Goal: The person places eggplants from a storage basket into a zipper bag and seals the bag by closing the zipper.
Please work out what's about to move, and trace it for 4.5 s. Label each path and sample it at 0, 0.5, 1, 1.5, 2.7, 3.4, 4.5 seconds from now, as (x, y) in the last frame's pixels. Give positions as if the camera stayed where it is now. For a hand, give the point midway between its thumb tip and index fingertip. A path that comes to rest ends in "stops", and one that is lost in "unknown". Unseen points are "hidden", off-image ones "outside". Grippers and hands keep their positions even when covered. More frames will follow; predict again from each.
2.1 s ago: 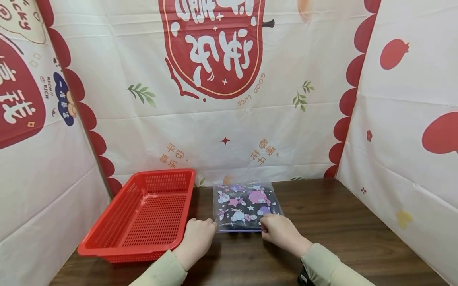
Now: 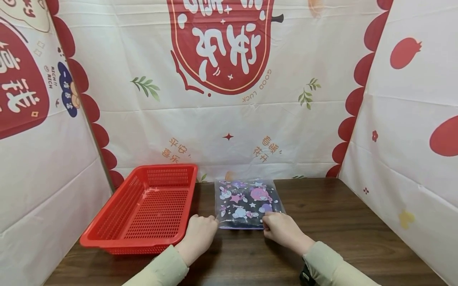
right hand: (275, 229) (274, 229) (273, 231) (274, 231) (280, 232) (283, 232) (287, 233)

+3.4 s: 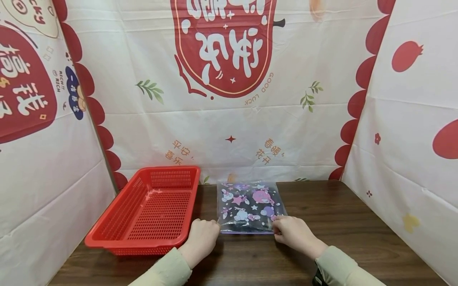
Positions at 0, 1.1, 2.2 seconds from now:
right hand: (285, 234) (289, 235) (296, 237)

